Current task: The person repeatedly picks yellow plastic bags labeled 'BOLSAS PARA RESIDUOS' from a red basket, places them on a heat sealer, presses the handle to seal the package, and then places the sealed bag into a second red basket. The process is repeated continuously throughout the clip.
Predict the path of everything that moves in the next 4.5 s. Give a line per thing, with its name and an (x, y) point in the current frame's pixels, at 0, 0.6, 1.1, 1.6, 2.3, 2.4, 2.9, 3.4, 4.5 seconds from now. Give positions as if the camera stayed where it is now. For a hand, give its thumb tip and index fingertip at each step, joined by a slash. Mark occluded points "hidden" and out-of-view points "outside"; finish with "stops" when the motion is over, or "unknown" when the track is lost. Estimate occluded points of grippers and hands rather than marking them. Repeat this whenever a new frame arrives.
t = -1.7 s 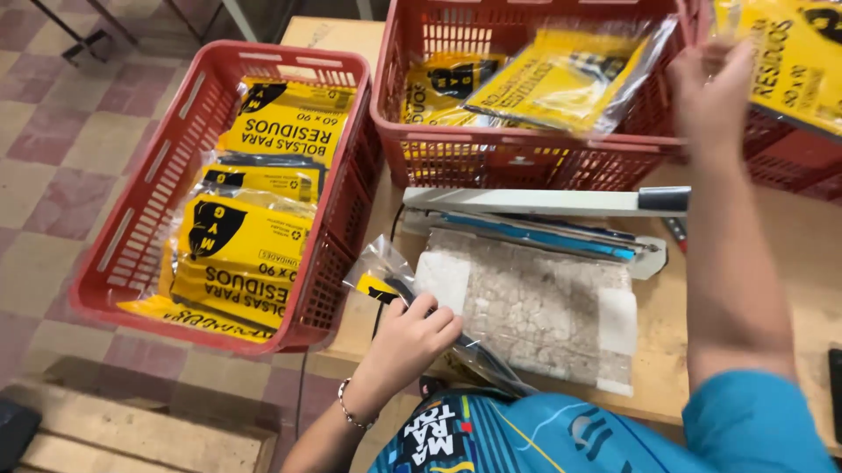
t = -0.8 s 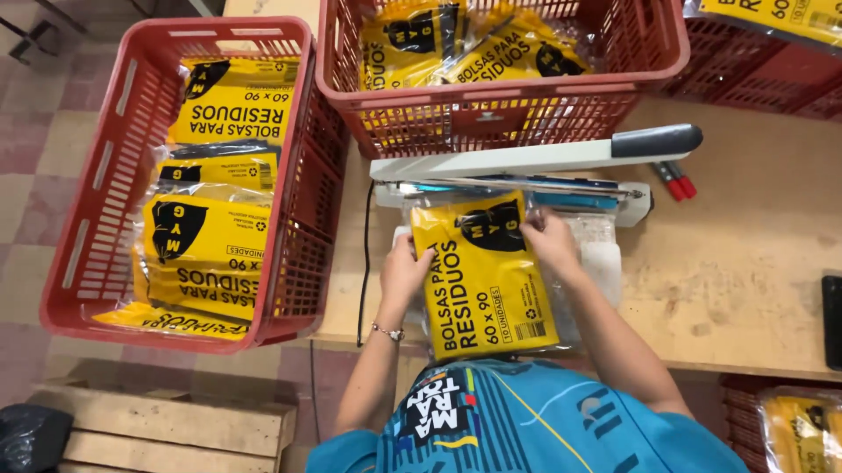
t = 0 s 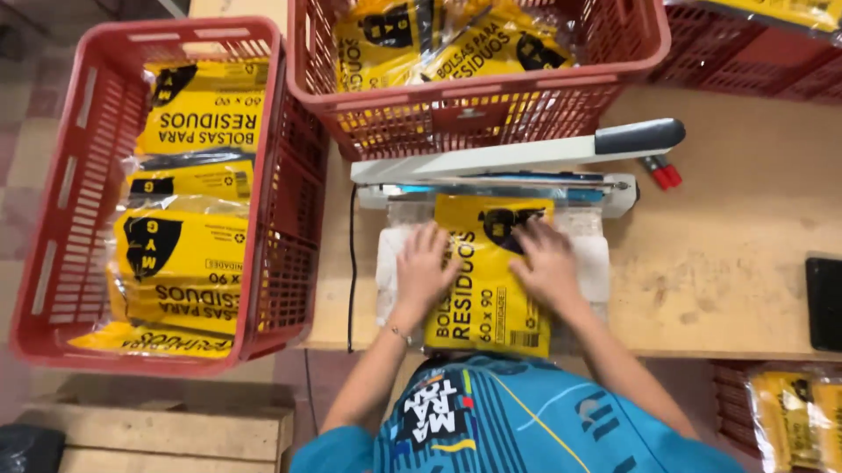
yellow packet of waste bags: (491, 273) (493, 267) (496, 263) (492, 261) (493, 259) (493, 259) (493, 259) (493, 259) (475, 267)
yellow packet of waste bags: (182, 263) (182, 263) (182, 263) (182, 263) (182, 263) (182, 263) (174, 260) (160, 245) (187, 368)
white heat sealer arm with dark grip: (520, 154) (520, 154) (520, 154) (515, 154) (502, 178) (501, 176) (502, 172) (504, 169) (518, 152)
left hand: (462, 259)/(446, 231) (432, 201)/(419, 201) (432, 190)/(425, 195) (428, 195)/(422, 201) (280, 197)/(279, 203) (215, 200)/(220, 194) (209, 228)/(208, 228) (157, 255)/(152, 245) (205, 392)/(244, 392)
right hand: (511, 258)/(517, 231) (561, 195)/(576, 182) (566, 186)/(578, 177) (508, 135)/(525, 133) (514, 161)/(528, 170) (516, 151)/(525, 163) (512, 148)/(523, 157) (513, 150)/(516, 148) (518, 246)/(531, 259)

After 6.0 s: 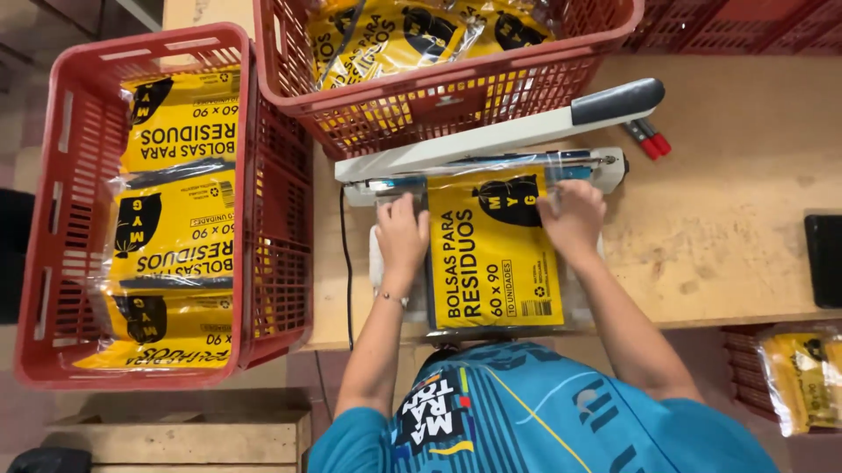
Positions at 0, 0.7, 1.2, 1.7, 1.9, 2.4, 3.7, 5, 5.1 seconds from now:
yellow packet of waste bags: (492, 250) (482, 252) (483, 255) (480, 253) (481, 251) (472, 252) (479, 249) (444, 258) (428, 256)
white heat sealer arm with dark grip: (501, 134) (501, 134) (501, 134) (501, 134) (499, 138) (485, 158) (495, 152) (502, 134) (502, 134)
left hand: (429, 216)/(411, 195) (415, 197)/(410, 196) (411, 192)/(404, 193) (410, 190)/(400, 197) (409, 190)/(400, 198) (396, 200)/(389, 201) (235, 219)/(228, 206) (231, 207)/(236, 214) (226, 208)/(232, 216)
right hand: (537, 202)/(555, 189) (543, 191)/(549, 181) (551, 184)/(559, 165) (510, 165)/(519, 166) (487, 121)/(507, 122) (487, 141)/(498, 137) (484, 134)/(506, 138) (472, 253)/(489, 258) (447, 248)/(468, 259)

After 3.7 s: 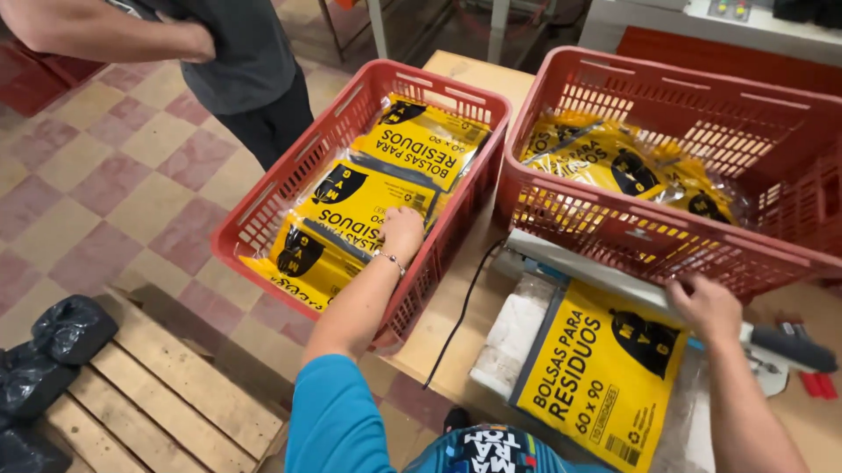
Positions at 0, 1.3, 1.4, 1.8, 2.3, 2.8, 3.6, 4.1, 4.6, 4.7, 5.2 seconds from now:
yellow packet of waste bags: (601, 374) (556, 364) (554, 353) (609, 200) (602, 159) stops
yellow packet of waste bags: (364, 208) (363, 208) (367, 205) (374, 199) (450, 172) (630, 375) (597, 386) (600, 378) (591, 378) (592, 377) (597, 368)
white heat sealer arm with dark grip: (664, 300) (694, 290) (694, 290) (694, 290) (694, 290) (694, 290) (694, 290) (694, 290) (654, 301) (645, 301) (643, 302)
left hand: (407, 227)/(406, 214) (409, 215)/(405, 223) (407, 214)/(403, 222) (403, 210)/(403, 211) (430, 190)/(426, 207) (575, 414)/(563, 398) (562, 301)/(555, 295) (555, 291)/(554, 287) (555, 288)/(552, 285) (557, 288)/(551, 285) (467, 225)/(453, 228)
right hand: (668, 280)/(681, 294) (611, 373)/(625, 388) (613, 355)/(628, 376) (700, 168)/(703, 190) (671, 212)/(657, 219) (683, 355)/(672, 357) (684, 354)/(684, 358) (695, 338)/(700, 345) (664, 285)/(668, 294) (658, 286)/(663, 293) (656, 290)/(659, 298)

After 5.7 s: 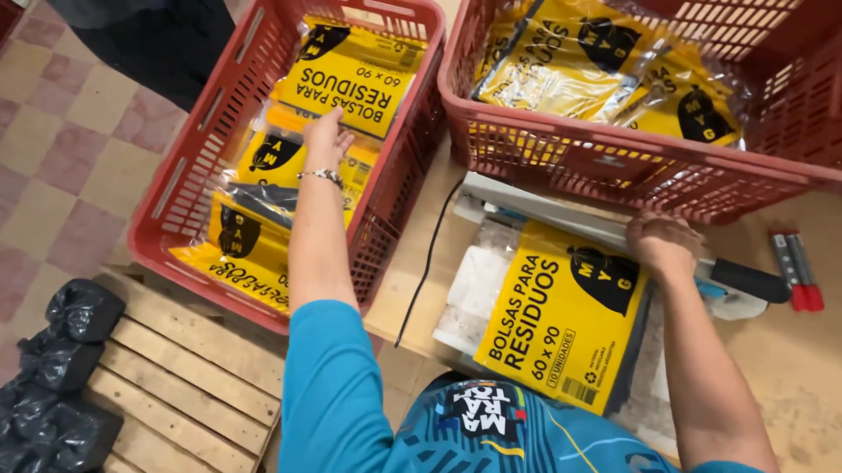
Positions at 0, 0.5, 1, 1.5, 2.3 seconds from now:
yellow packet of waste bags: (566, 315) (566, 315) (566, 315) (571, 317) (717, 136)
yellow packet of waste bags: (351, 79) (345, 76) (331, 77) (270, 59) (342, 285)
white heat sealer arm with dark grip: (622, 234) (627, 232) (659, 232) stops
left hand: (343, 108)/(335, 118) (329, 102)/(336, 114) (308, 102)/(309, 101) (246, 26)/(214, 21) (286, 296)/(234, 212)
right hand: (642, 214)/(643, 224) (649, 209)/(652, 224) (645, 239)/(652, 246) (597, 329)/(643, 334) (830, 139)/outside

